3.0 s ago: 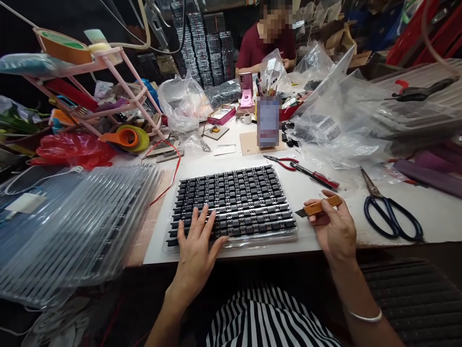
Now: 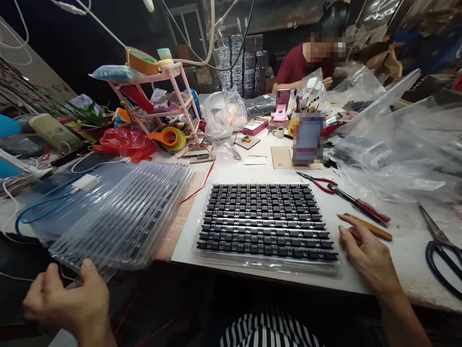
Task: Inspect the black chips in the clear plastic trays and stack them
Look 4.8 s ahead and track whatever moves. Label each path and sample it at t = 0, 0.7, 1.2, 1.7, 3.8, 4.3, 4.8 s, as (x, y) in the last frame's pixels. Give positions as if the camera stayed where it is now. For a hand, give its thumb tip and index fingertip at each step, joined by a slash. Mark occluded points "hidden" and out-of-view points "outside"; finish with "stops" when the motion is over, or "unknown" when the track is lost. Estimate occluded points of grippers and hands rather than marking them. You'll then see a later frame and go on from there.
clear plastic chip tray: (264, 223) (264, 223) (272, 225) (268, 225) (255, 223) (307, 269) outside
clear plastic chip tray: (128, 212) (97, 206) (272, 219) (268, 219) (257, 219) (323, 274) outside
left hand: (101, 256)/(80, 258) (79, 261)/(56, 254) (199, 217)/(204, 214) (199, 214)/(204, 206) unknown
right hand: (339, 229)/(337, 215) (356, 224)/(354, 212) unknown

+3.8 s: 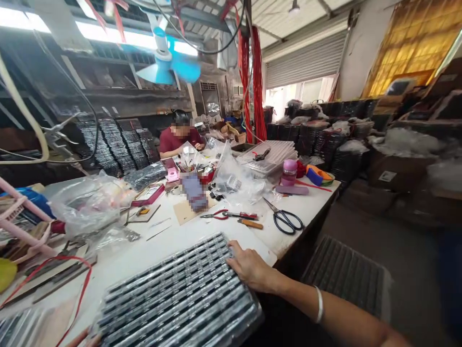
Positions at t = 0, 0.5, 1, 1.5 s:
clear plastic chip tray: (177, 304) (238, 301) (346, 300) (337, 284)
clear plastic chip tray: (177, 298) (250, 292) (353, 291) (344, 277)
right hand: (229, 258)/(229, 247) (329, 293)/(308, 279) unknown

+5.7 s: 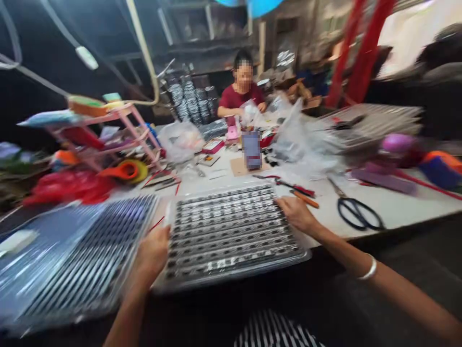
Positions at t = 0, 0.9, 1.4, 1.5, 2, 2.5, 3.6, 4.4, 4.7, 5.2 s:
clear plastic chip tray: (231, 236) (229, 227) (231, 228) (232, 227) stops
clear plastic chip tray: (231, 231) (228, 224) (230, 224) (231, 224) (242, 217) (278, 180) (284, 148) hidden hidden (283, 175)
right hand: (274, 197)/(277, 211) (257, 247)/(248, 222) (267, 213)/(268, 200) (269, 209)/(273, 200) (274, 200)/(275, 186) (308, 203)/(299, 200) (316, 200)/(308, 197) unknown

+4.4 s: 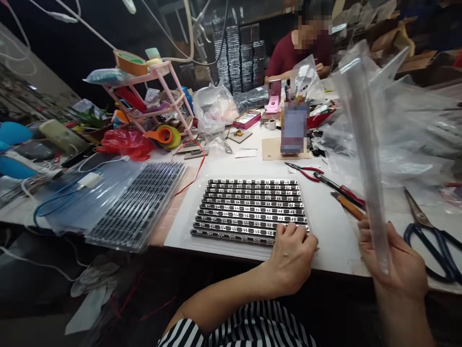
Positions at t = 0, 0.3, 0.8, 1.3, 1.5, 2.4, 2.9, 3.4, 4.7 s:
clear plastic chip tray: (251, 209) (251, 209) (251, 209) (251, 209) (251, 209) (247, 213) (248, 256) (245, 202) (247, 214)
clear plastic chip tray: hidden hidden (333, 171) (263, 212) (256, 213) (248, 210) (250, 251) (247, 195) (249, 220)
left hand: (313, 246)/(308, 248) (300, 252)/(299, 251) (208, 225)/(211, 221) (178, 213)/(187, 206) (183, 213)/(191, 204) (199, 217)/(199, 199) (182, 255)/(190, 242) (169, 203)/(178, 200) (197, 214)/(198, 205)

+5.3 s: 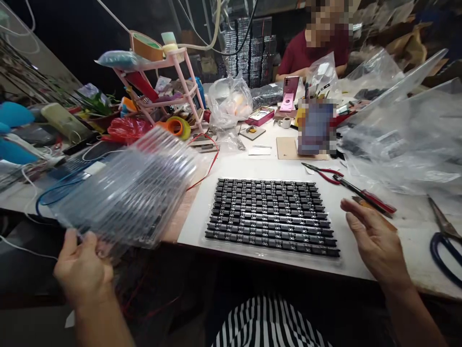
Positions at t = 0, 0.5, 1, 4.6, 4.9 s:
orange-handled knife: (370, 208) (370, 208) (370, 208) hidden (343, 165)
clear plastic chip tray: (126, 188) (139, 196) stops
left hand: (105, 228)/(78, 222) (205, 232)/(199, 207) (235, 236)/(222, 204) (229, 194)/(222, 178) (227, 194)/(222, 178)
right hand: (345, 216)/(341, 200) (336, 222)/(329, 210) (334, 226)/(328, 212) unknown

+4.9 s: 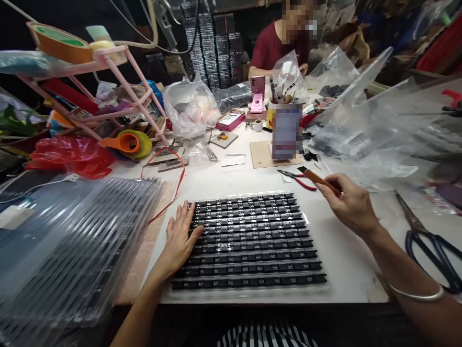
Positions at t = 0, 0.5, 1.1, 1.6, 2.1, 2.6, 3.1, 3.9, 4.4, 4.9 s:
orange-handled knife: (319, 181) (325, 184) (338, 189) (357, 246) (347, 242) (350, 243) (350, 244) (351, 244) (350, 247) (345, 250)
left hand: (199, 224)/(192, 203) (198, 223)/(192, 202) (210, 277)/(212, 247) (201, 289)/(180, 250) (203, 278)/(182, 244) (204, 279)/(186, 247) (205, 280)/(185, 247) (206, 284)/(169, 251) (207, 284)/(159, 256) (207, 286)/(158, 260)
right hand: (318, 184)/(322, 182) (321, 189)/(320, 181) (340, 181)/(336, 181) (348, 242)/(356, 222) (344, 240)/(353, 221) (346, 242)/(357, 223) (341, 243)/(357, 223) (336, 245)/(359, 225) (331, 248)/(357, 230) (330, 247)/(354, 227)

